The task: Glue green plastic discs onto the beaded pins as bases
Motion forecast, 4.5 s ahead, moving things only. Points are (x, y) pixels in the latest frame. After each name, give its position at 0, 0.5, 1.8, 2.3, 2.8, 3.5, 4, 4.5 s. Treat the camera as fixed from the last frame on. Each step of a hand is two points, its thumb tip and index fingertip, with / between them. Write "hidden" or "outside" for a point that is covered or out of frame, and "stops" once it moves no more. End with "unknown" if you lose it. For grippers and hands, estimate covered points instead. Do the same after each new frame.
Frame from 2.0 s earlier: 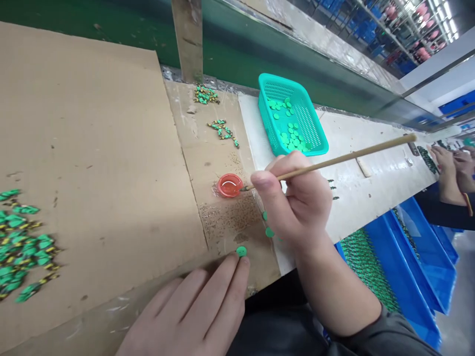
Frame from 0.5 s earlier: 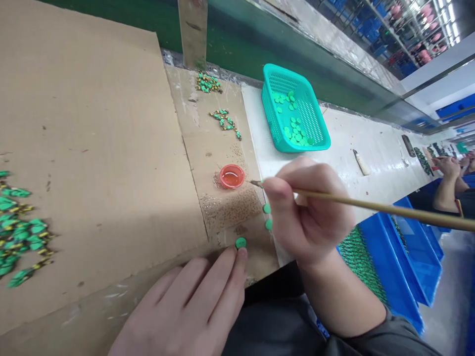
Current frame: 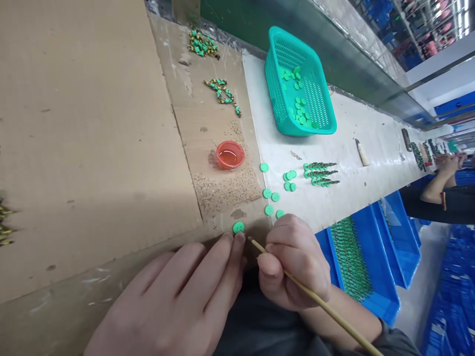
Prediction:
wooden glue applicator stick: (313, 296) (310, 285) (306, 279) (308, 277) (361, 191) (289, 116) (310, 191) (347, 214)
right hand: (269, 257)/(263, 269) (259, 249)/(257, 263) (260, 251)/(257, 262) (260, 247)/(258, 262) (219, 210)/(243, 205) (232, 123)/(246, 161) (257, 185)/(263, 204) (269, 198)/(273, 216)

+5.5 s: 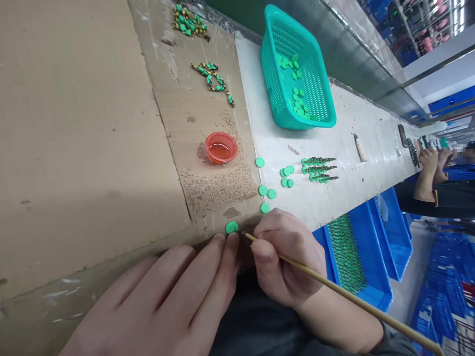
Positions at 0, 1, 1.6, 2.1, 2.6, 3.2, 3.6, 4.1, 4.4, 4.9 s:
wooden glue applicator stick: (338, 289) (287, 274) (337, 293) (310, 243) (311, 267) (352, 304) (339, 245) (332, 213) (331, 212) (309, 215)
green plastic disc: (232, 227) (236, 239) (232, 231) stops
green and gold beaded pin: hidden hidden hidden hidden hidden (262, 353) (236, 238) (242, 233) stops
left hand: (215, 281)/(235, 254) (228, 290)/(239, 268) unknown
right hand: (258, 248)/(252, 262) (249, 245)/(237, 259) (295, 261)/(299, 274) (290, 225)/(288, 231) (281, 250)/(286, 259) (296, 312)/(298, 282) (324, 223)/(332, 189) (321, 225)/(325, 223) (324, 225)/(319, 229) (303, 230)/(288, 235)

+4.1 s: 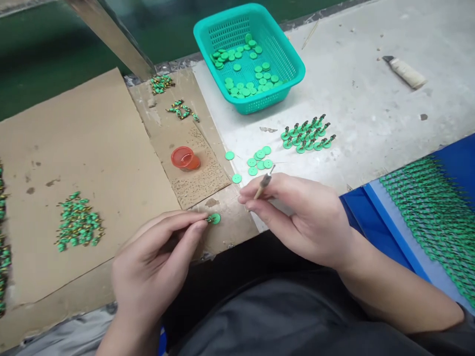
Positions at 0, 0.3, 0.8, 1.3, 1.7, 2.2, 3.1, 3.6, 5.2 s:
wooden glue applicator stick: (261, 189) (269, 188) (263, 195) (218, 190) (201, 196) (238, 194) (238, 190) (256, 194) (394, 212)
green plastic disc: (215, 219) (215, 219) (215, 219) (215, 220) (216, 220) (217, 219) (216, 215) (197, 256) hidden
green and gold beaded pin: (210, 220) (212, 219) (213, 219) (214, 220) (214, 221) (214, 221) (214, 220) (170, 263) (278, 153)
left hand: (200, 224)/(205, 220) (204, 223)/(208, 220) (205, 229)/(210, 224) (206, 226)/(209, 226) (206, 226)/(207, 226) (208, 225)/(210, 224) (208, 226)/(212, 224) (166, 260)/(165, 254) (302, 143)/(293, 146)
right hand: (251, 204)/(241, 202) (255, 203)/(249, 208) (242, 211)/(237, 217) (212, 207)/(216, 218) (209, 214)/(204, 218) (218, 219)/(221, 227) (217, 210)/(222, 217) (221, 212)/(237, 214) (368, 219)/(367, 227)

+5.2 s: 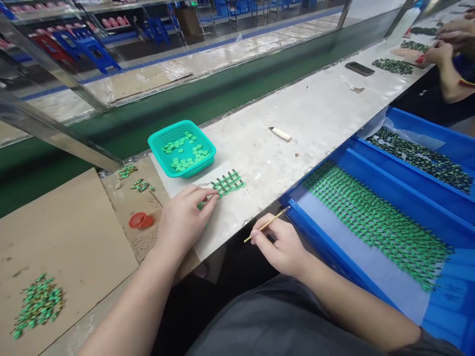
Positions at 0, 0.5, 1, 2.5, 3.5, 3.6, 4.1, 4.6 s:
wooden glue applicator stick: (267, 223) (266, 224) (265, 225) (208, 275) (115, 212) (114, 212) stops
green plastic disc: hidden (218, 205) (214, 229) hidden hidden hidden hidden hidden
green plastic disc: (204, 227) (204, 227) (204, 227) (204, 227) (184, 264) stops
green and gold beaded pin: (202, 205) (211, 201) (208, 222) hidden hidden hidden hidden hidden
left hand: (214, 195)/(216, 196) (208, 196)/(206, 203) (211, 208)/(201, 226) (141, 275)/(153, 272) (154, 297)/(169, 285) (157, 297)/(167, 284) (160, 297)/(162, 286) (162, 299)/(161, 286)
right hand: (253, 232)/(254, 238) (252, 235)/(253, 238) (250, 235)/(251, 239) (211, 281)/(178, 270) (99, 225)/(122, 232) (103, 225)/(120, 234) (105, 225)/(119, 237) (101, 227)/(116, 235)

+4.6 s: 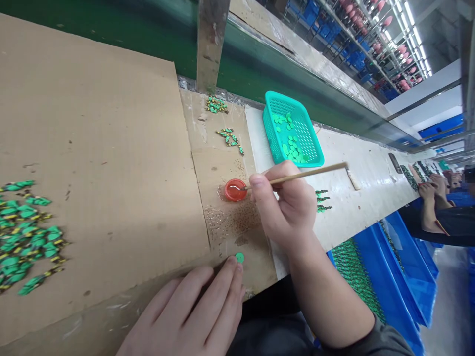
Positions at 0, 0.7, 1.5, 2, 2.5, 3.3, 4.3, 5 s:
wooden glue applicator stick: (297, 176) (329, 230) (321, 308) (321, 306) (355, 222) (277, 161) (306, 212) (342, 310)
left hand: (231, 301)/(236, 284) (227, 302)/(239, 279) (221, 317)/(244, 291) (223, 317)/(244, 294) (229, 302)/(242, 280) (230, 299)/(239, 277) (233, 300)/(244, 279) (221, 308)/(246, 289)
right hand: (252, 178)/(261, 201) (284, 221)/(284, 235) (270, 279)/(268, 288) (268, 274)/(264, 282) (292, 209)/(291, 224) (243, 169)/(255, 193) (271, 212)/(270, 222) (280, 278)/(276, 289)

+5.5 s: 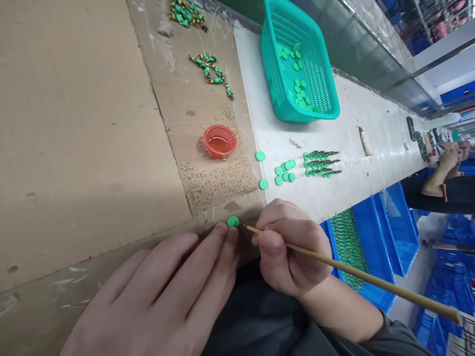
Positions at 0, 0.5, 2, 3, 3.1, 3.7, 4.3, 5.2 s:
wooden glue applicator stick: (345, 268) (344, 262) (262, 248) (287, 253) (287, 254) (304, 272) outside (325, 191)
green plastic disc: (233, 222) (233, 222) (227, 232) (226, 225) stops
left hand: (209, 282)/(237, 259) (211, 284)/(237, 259) (205, 297)/(217, 271) unknown
right hand: (266, 239)/(262, 257) (265, 235)/(259, 253) (243, 246)/(248, 257) (257, 255)/(259, 258) (257, 257)/(258, 258) (274, 261)/(271, 267) unknown

